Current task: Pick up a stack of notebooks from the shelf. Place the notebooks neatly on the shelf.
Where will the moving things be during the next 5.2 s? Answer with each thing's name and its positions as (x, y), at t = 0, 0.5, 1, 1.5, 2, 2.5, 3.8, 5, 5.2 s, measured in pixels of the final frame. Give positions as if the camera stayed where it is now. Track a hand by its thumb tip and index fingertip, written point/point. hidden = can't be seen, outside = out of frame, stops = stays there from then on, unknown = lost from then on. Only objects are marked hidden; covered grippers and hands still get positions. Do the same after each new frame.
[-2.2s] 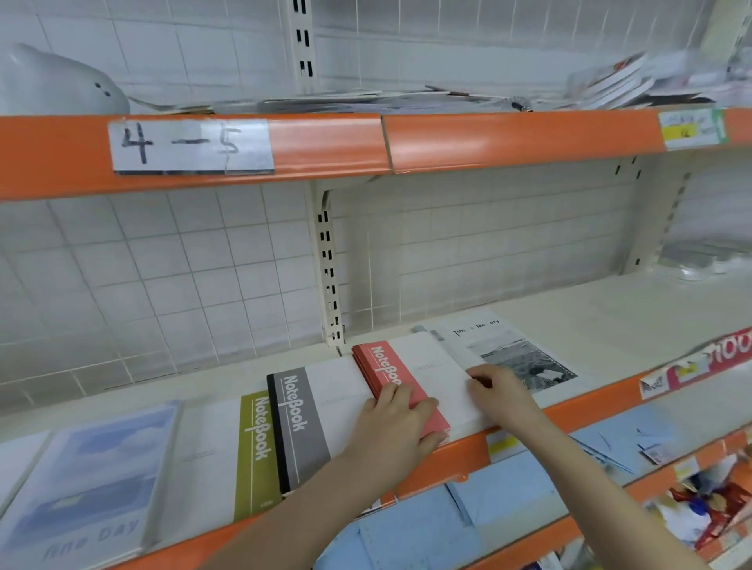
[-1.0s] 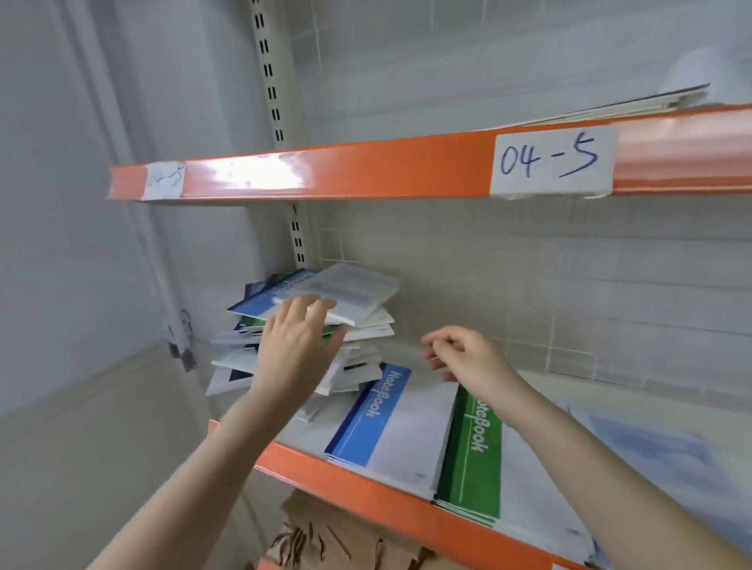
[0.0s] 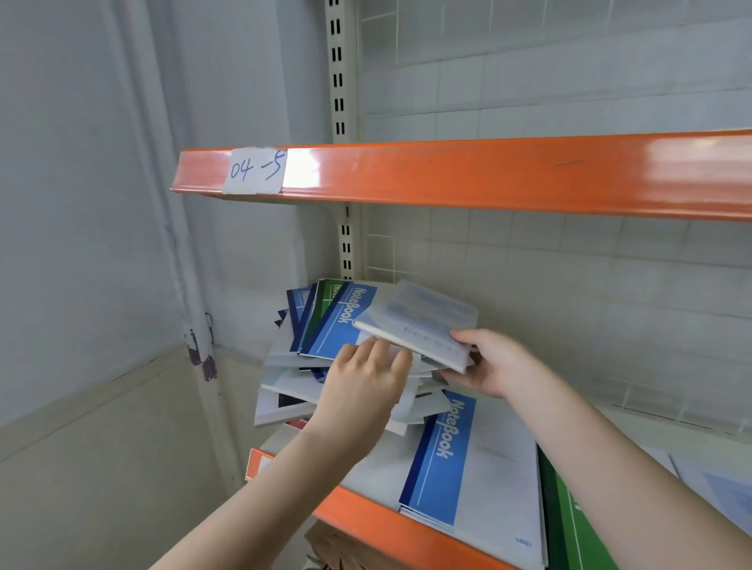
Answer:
pale blue Fine Day notebook: (419, 323) (455, 343) (467, 335) (454, 327) (465, 327) (454, 337) outside outside outside
blue and white notebook: (358, 323) (399, 336) (431, 353) (432, 355) (440, 350) (436, 368) (646, 436) (750, 524) (720, 514)
green and white notebook: (328, 306) (328, 306) (359, 322) (361, 346) (386, 345) (366, 349) (613, 445) (709, 510) (664, 525)
green and white notebook: hidden hidden hidden (334, 302) (358, 316) (366, 378) (594, 488) (683, 569) outside
left hand: (381, 391)/(390, 368) (420, 366)/(424, 373) (344, 379)/(334, 337) (357, 383)/(365, 358) (352, 345)/(348, 316) (396, 391)/(372, 375) (619, 458)/(585, 420) (678, 493)/(672, 480) (601, 487)/(599, 474)
right hand: (444, 339)/(449, 342) (466, 358)/(471, 361) (484, 347)/(487, 353) (468, 338)/(467, 347) (480, 342)/(483, 346) (472, 355)/(467, 350) outside outside outside

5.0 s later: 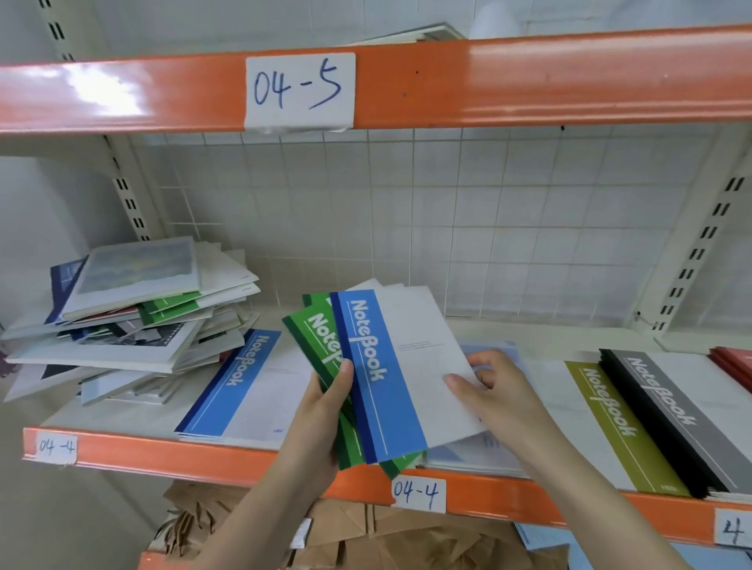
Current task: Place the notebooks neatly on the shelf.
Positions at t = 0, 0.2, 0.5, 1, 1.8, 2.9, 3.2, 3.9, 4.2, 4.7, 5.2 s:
blue and white notebook: (405, 370) (393, 369) (367, 343) (274, 383) (250, 385) stops
green and white notebook: (341, 364) (323, 384) (204, 324) (115, 297) (69, 299) (130, 326) (251, 357) (374, 381) (366, 390) (364, 388) (368, 418)
green and white notebook: (348, 411) (306, 437) (176, 389) (96, 378) (59, 378) (81, 401) (185, 416) (225, 333) (230, 337) (236, 343) (304, 348)
left hand: (356, 361)/(362, 354) (309, 372)/(314, 363) (188, 324)/(190, 308) (100, 299)/(93, 283) (55, 302)/(44, 287) (104, 329)/(102, 315) (202, 337)/(222, 327) (207, 329)/(209, 324) (210, 335)/(212, 324) (215, 341)/(216, 331) (274, 342)/(277, 340)
right hand: (445, 371)/(458, 363) (441, 360)/(453, 372) (403, 348)/(403, 328) (288, 384)/(289, 362) (156, 454)/(158, 412) (272, 332)/(252, 330) (306, 351)/(305, 354) (397, 365)/(402, 348) (337, 406)/(338, 372) (305, 444)/(318, 387) (422, 372)/(416, 366)

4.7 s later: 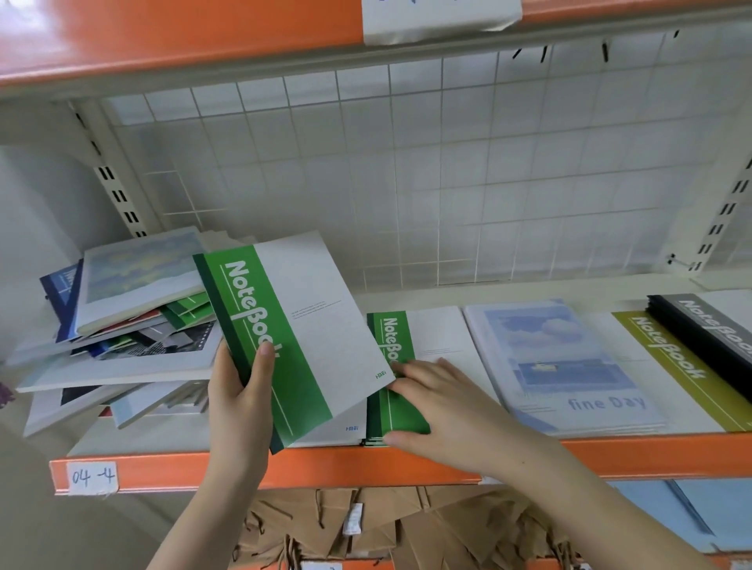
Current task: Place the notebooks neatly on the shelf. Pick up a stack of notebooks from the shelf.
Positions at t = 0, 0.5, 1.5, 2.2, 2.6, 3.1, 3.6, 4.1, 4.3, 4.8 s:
green and white notebook: (429, 367) (442, 397) hidden hidden hidden hidden hidden hidden hidden hidden
green and white notebook: (296, 335) (364, 332) (434, 370) (428, 374) (429, 376) (440, 412) stops
starry sky cover notebook: (141, 277) (141, 277) (141, 277) (141, 277) (141, 277) (141, 277) (157, 270) (190, 270) (192, 267) (207, 265)
blue and white notebook: hidden hidden hidden hidden hidden (56, 293) (56, 293) (143, 301) (161, 301) (176, 297)
pair of green and white notebooks: hidden hidden hidden hidden hidden (200, 295) (217, 295) (220, 301) (221, 304) (200, 313)
left hand: (265, 336)/(268, 325) (325, 329)/(327, 327) (463, 434)/(474, 413) (393, 313)/(388, 312) (393, 308)/(390, 316) (292, 299)/(308, 297) (159, 314)/(137, 280) (165, 298)/(165, 287) (169, 306)/(164, 303) (138, 327)/(147, 315)
right hand: (384, 435)/(376, 372) (495, 341)/(485, 336) (511, 428)/(498, 363) (454, 431)/(442, 370) (448, 435)/(440, 375) (349, 323)/(336, 317) (260, 264)/(265, 275) (268, 250)/(267, 267) (247, 258)/(260, 267) (259, 263)/(261, 267)

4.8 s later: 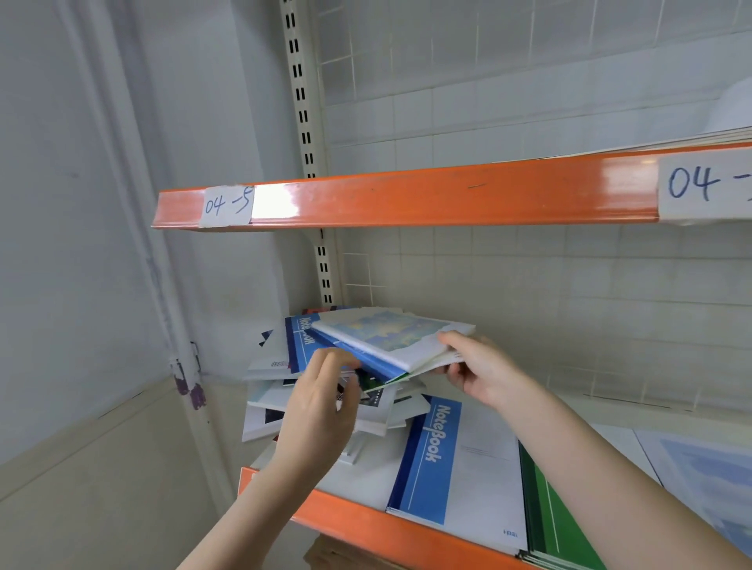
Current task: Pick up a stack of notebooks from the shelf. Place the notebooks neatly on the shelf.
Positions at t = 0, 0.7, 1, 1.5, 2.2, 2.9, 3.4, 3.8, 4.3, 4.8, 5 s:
starry sky cover notebook: (394, 335) (534, 411) (618, 434) outside (740, 531) (750, 545) outside outside stops
blue and white notebook: (370, 357) (524, 452) (637, 483) (588, 403) (624, 415) (666, 434) (667, 445) (699, 483) (555, 420) (541, 395) (524, 443)
pair of green and white notebooks: (394, 376) (577, 507) (698, 554) (637, 461) (664, 472) (701, 499) (706, 513) (710, 569) (535, 482) (399, 382) (355, 362)
blue and white notebook: hidden (451, 360) (540, 369) (528, 375) (546, 385) (572, 396) (566, 405) (573, 399) (454, 363) (333, 343) (278, 333)
left hand: (349, 376)/(355, 368) (517, 439)/(506, 401) (620, 471)/(592, 420) (566, 429)/(549, 402) (589, 432)/(564, 404) (617, 449)/(597, 419) (612, 462)/(595, 432) (612, 467)/(595, 434) (481, 420)/(474, 389) (356, 386)/(348, 353) (306, 379)/(294, 348)
right hand: (435, 341)/(436, 345) (637, 442)/(612, 436) outside/(731, 463) outside outside outside outside (709, 478)/(720, 450) (646, 420)/(630, 413) (582, 417)/(580, 414) (563, 453)/(562, 440)

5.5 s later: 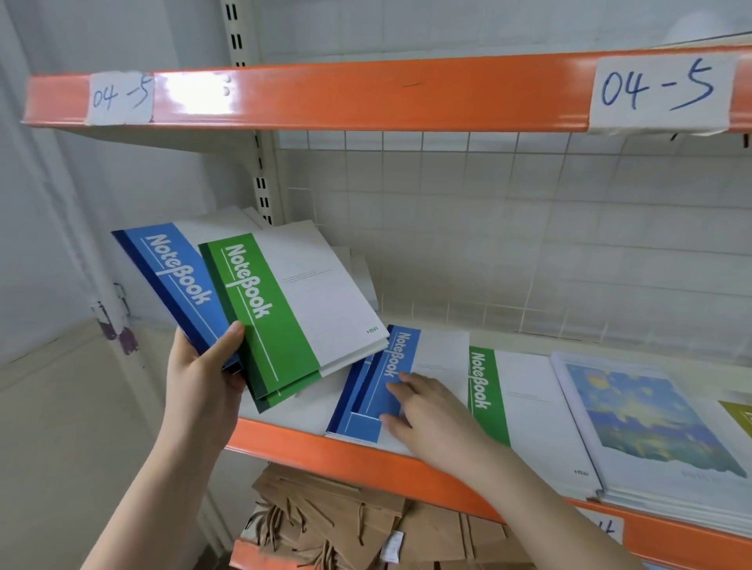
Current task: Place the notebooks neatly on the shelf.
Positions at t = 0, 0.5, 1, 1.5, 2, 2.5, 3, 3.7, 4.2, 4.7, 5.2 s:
blue and white notebook: (414, 385) (396, 393) (405, 395) (451, 426) stops
pair of green and white notebooks: (294, 311) (299, 322) (317, 322) (339, 330) (433, 367) (526, 391) (524, 407) (534, 405) (530, 404) (533, 411) (535, 439)
blue and white notebook: (206, 282) (208, 289) (228, 288) (249, 286) (349, 306) (314, 280) (319, 297) (323, 294) (320, 302) (325, 303) (355, 311)
blue and green notebook pair: hidden hidden hidden hidden hidden (390, 346) (391, 362) (393, 359) (389, 366) (393, 368) (412, 378)
left hand: (239, 325)/(228, 295) (239, 335)/(230, 307) (258, 333)/(248, 311) (275, 338)/(270, 315) (365, 358)/(362, 330) (333, 323)/(315, 292) (334, 343)/(315, 312) (336, 335)/(321, 309) (329, 342)/(316, 314) (331, 344)/(323, 317) (351, 348)/(346, 322)
right hand: (381, 408)/(387, 372) (358, 438)/(366, 383) (365, 438)/(367, 384) (429, 348)/(407, 353) (478, 358)/(477, 375) (576, 400)/(570, 376) (473, 424)/(481, 387) (454, 418)/(468, 383) (450, 457)/(437, 396) (444, 421)/(444, 383) (480, 367)/(463, 371)

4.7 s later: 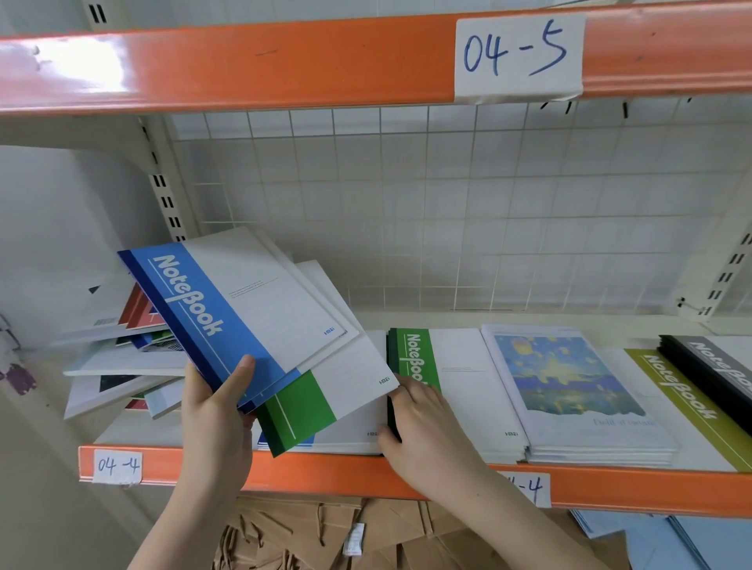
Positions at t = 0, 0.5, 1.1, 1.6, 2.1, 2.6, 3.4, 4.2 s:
pair of green and white notebooks: (456, 390) (453, 421) stops
blue and white notebook: (233, 309) (268, 313) (368, 330) (367, 350) (336, 383) (335, 389) (336, 390) (336, 395)
blue and green notebook pair: (317, 368) (338, 376) (434, 369) (503, 306) (449, 315) (444, 319) (434, 323) (423, 339)
left hand: (247, 353)/(231, 325) (269, 354)/(259, 327) (354, 365)/(359, 346) (340, 373)/(341, 372) (296, 384)/(288, 374) (303, 376)/(283, 367) (313, 379)/(282, 335) (309, 382)/(283, 337)
right hand: (380, 412)/(378, 373) (407, 354)/(393, 359) (452, 351)/(443, 343) (552, 329)/(556, 311) (503, 328)/(500, 312) (495, 334)/(495, 316) (483, 339)/(481, 322) (467, 353)/(463, 337)

